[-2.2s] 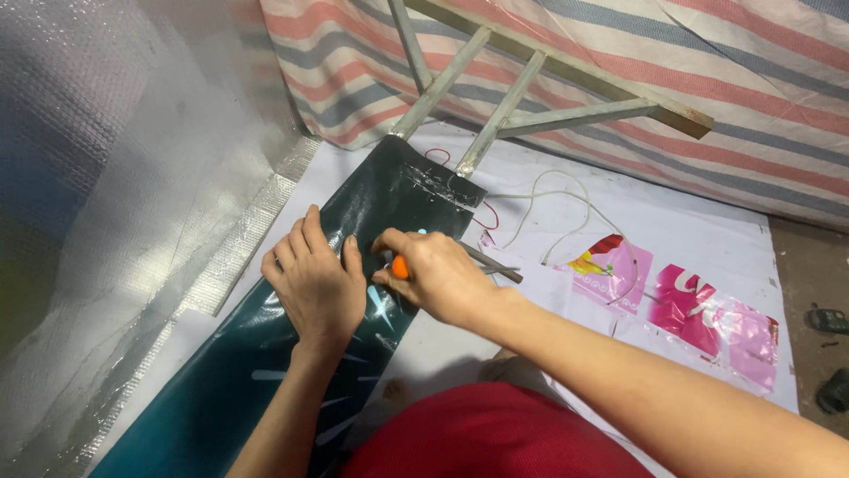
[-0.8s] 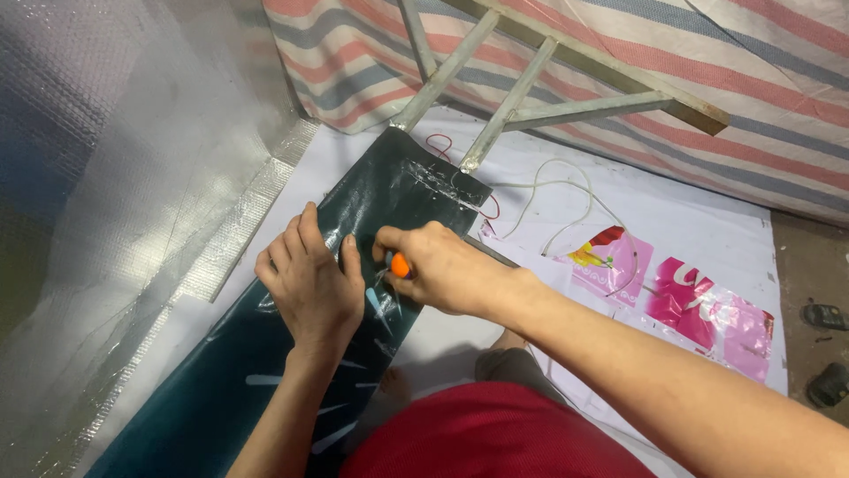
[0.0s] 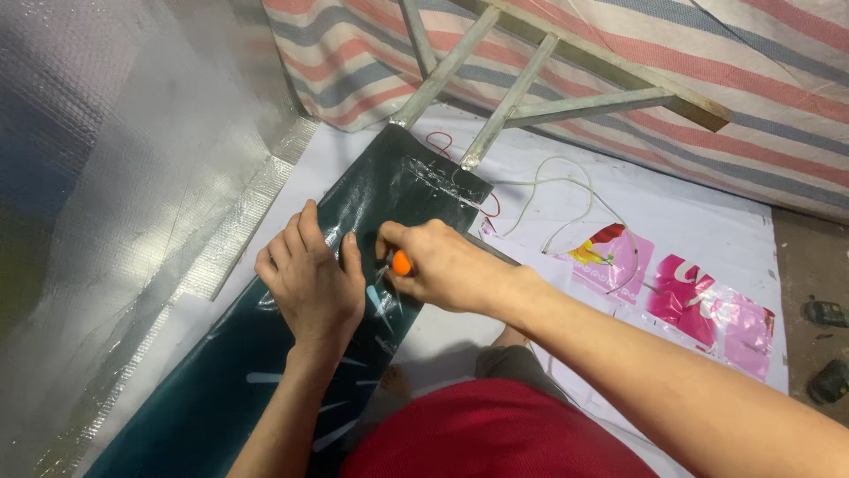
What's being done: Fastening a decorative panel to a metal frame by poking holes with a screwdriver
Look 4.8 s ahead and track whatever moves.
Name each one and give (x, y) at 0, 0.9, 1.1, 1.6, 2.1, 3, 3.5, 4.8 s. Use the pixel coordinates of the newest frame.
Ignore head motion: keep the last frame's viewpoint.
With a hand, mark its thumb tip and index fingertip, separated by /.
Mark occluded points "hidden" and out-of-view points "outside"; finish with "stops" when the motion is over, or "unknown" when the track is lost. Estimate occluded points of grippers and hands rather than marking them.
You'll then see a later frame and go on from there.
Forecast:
blue and orange screwdriver: (403, 264) (403, 268) (400, 266) (400, 265) (404, 265) (405, 264) (412, 259) (445, 244)
teal printed decorative panel: (245, 365) (240, 367) (242, 368) (242, 368) (240, 372) (228, 390) (209, 413) (195, 461)
left hand: (349, 239)/(310, 207) (347, 240)/(309, 207) (347, 240)/(309, 207) (348, 239)/(309, 206) (347, 240)/(308, 208) (348, 239)/(308, 207) (350, 237)/(308, 207) (333, 218)/(306, 232)
right hand: (393, 278)/(385, 254) (393, 279)/(381, 255) (392, 280)/(386, 256) (394, 277)/(387, 258) (395, 277)/(391, 262) (392, 281)/(390, 264) (392, 278)/(390, 261) (419, 264)/(411, 249)

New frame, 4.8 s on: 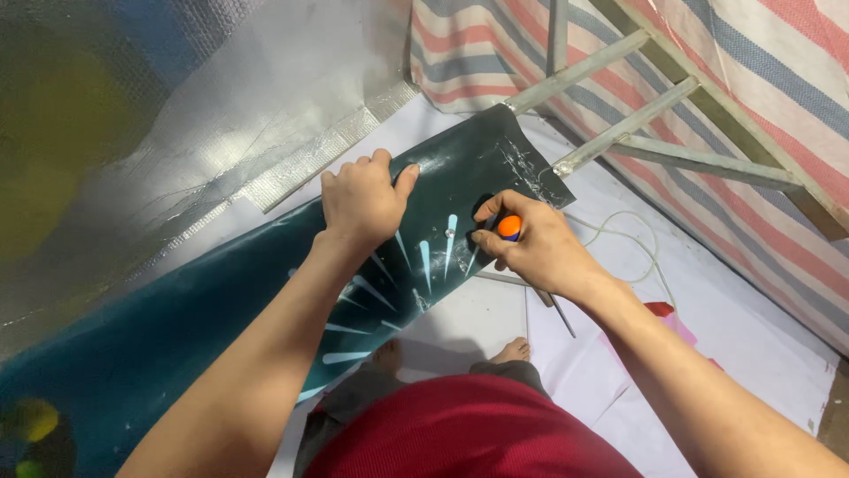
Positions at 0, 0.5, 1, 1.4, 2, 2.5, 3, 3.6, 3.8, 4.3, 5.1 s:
blue and orange screwdriver: (512, 232) (569, 230) (570, 277) (593, 289) (512, 269) (572, 343) (627, 467) (435, 355) (439, 360) (442, 355) (504, 353)
teal printed decorative panel: (219, 325) (253, 306) (300, 275) (286, 271) (194, 345) (177, 382) (189, 398) (139, 424) (142, 421) (141, 408) (196, 373)
metal frame: (621, 130) (624, 131) (624, 131) (624, 128) (624, 137) (645, 160) (652, 176) (645, 178) (640, 175) (645, 168) (634, 147)
left hand: (414, 170)/(385, 174) (424, 195)/(414, 162) (452, 232)/(448, 230) (476, 261)/(443, 205) (346, 263)/(271, 206) (284, 288)/(219, 257) (303, 339)/(240, 308) (306, 344)/(238, 318) (305, 345)/(240, 319) (257, 291)/(212, 274) (236, 238)/(200, 248)
right hand: (481, 239)/(478, 225) (534, 220)/(532, 204) (547, 207)/(547, 213) (574, 228)/(581, 223) (508, 281)/(500, 187) (507, 330)/(506, 228) (545, 445)/(526, 354) (433, 373)/(411, 277) (443, 374)/(412, 283) (448, 365)/(417, 279) (441, 364)/(414, 280)

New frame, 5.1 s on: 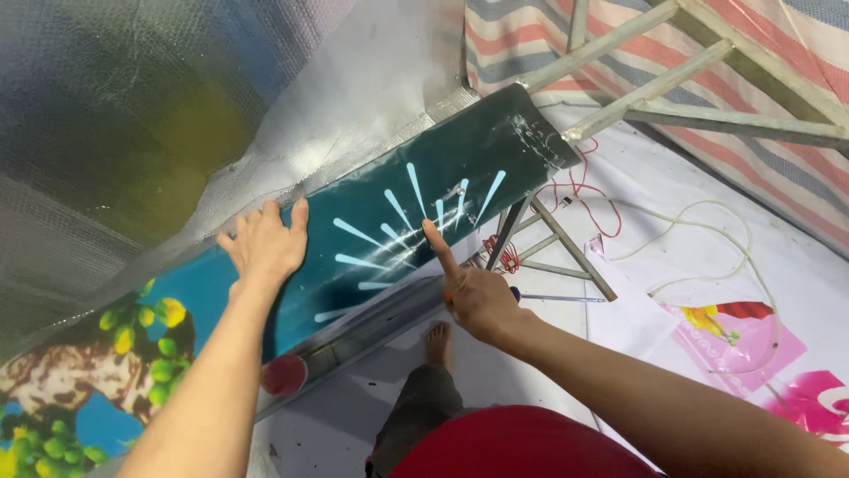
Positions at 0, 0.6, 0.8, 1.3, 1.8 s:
blue and orange screwdriver: (512, 295) (517, 297) (517, 295) (469, 290) (474, 278)
teal printed decorative panel: (272, 292) (276, 291) (277, 291) (289, 281) (294, 276)
metal frame: (630, 102) (634, 104) (632, 102) (608, 97) (590, 99)
left hand: (301, 199)/(279, 211) (306, 197)/(281, 215) (320, 201)/(282, 216) (331, 209)/(283, 219) (330, 204)/(284, 214)

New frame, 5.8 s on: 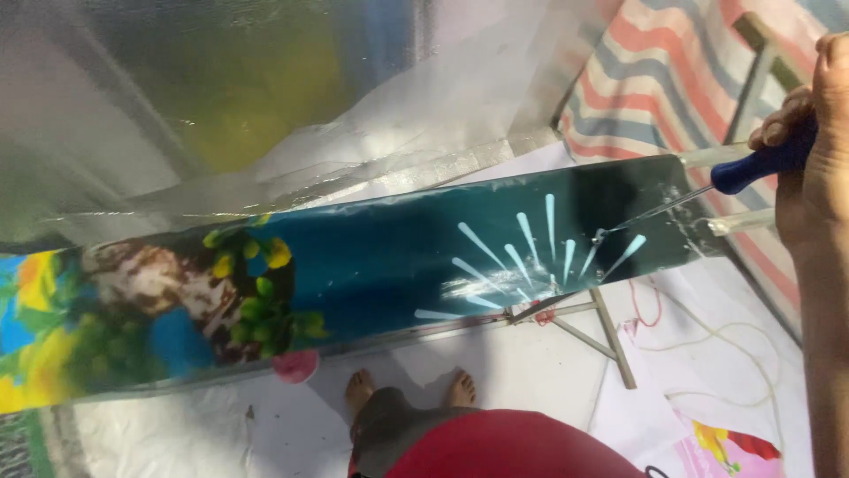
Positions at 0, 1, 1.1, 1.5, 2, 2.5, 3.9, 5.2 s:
blue and orange screwdriver: (734, 175) (750, 180) (746, 181) (739, 184) (714, 152) (716, 145) (713, 149) (711, 151)
teal printed decorative panel: (338, 279) (371, 263) stops
right hand: (835, 47)/(815, 56) outside outside/(848, 82) (834, 56)/(819, 80) (744, 62)/(745, 76) (779, 52)/(740, 66) (803, 51)/(773, 59) (704, 84)/(767, 82)

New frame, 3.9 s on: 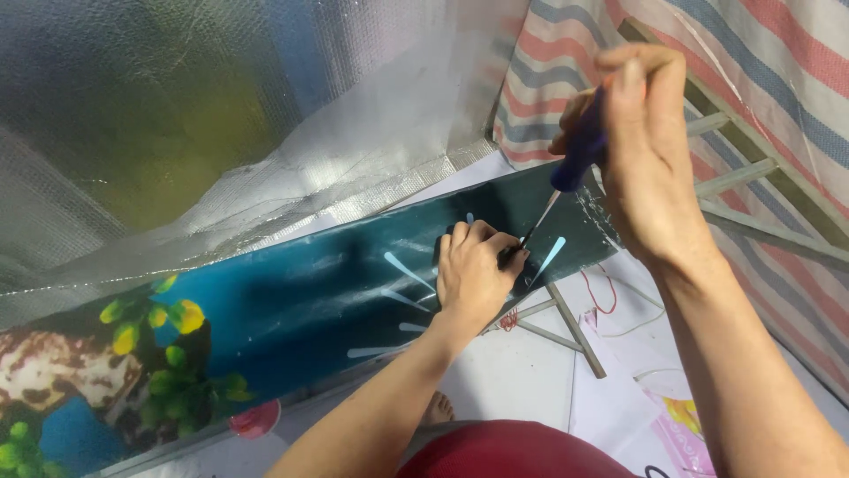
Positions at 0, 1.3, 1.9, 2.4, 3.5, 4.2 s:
blue and orange screwdriver: (572, 169) (573, 171) (569, 166) (588, 164) (597, 168) (585, 165)
right hand: (617, 75)/(605, 79) (551, 109)/(604, 102) (579, 91)/(586, 95) (632, 70)/(617, 86) (620, 86)/(641, 85) (633, 76)/(609, 77)

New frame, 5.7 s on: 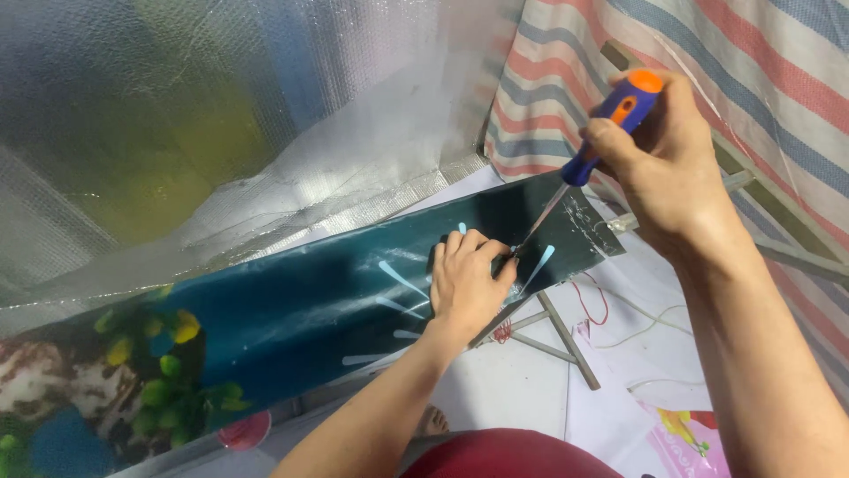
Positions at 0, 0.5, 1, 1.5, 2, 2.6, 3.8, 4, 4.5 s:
blue and orange screwdriver: (582, 163) (583, 176) (579, 177) (577, 179) (577, 180) (577, 180) (587, 183) (585, 179) (578, 182)
right hand: (594, 124)/(617, 89) (590, 115)/(585, 131) (599, 105)/(605, 109) (598, 104)/(615, 114) (597, 98)/(609, 112) (597, 98)/(618, 112) (625, 98)/(640, 105) (625, 101)/(616, 96) (626, 107)/(611, 95)

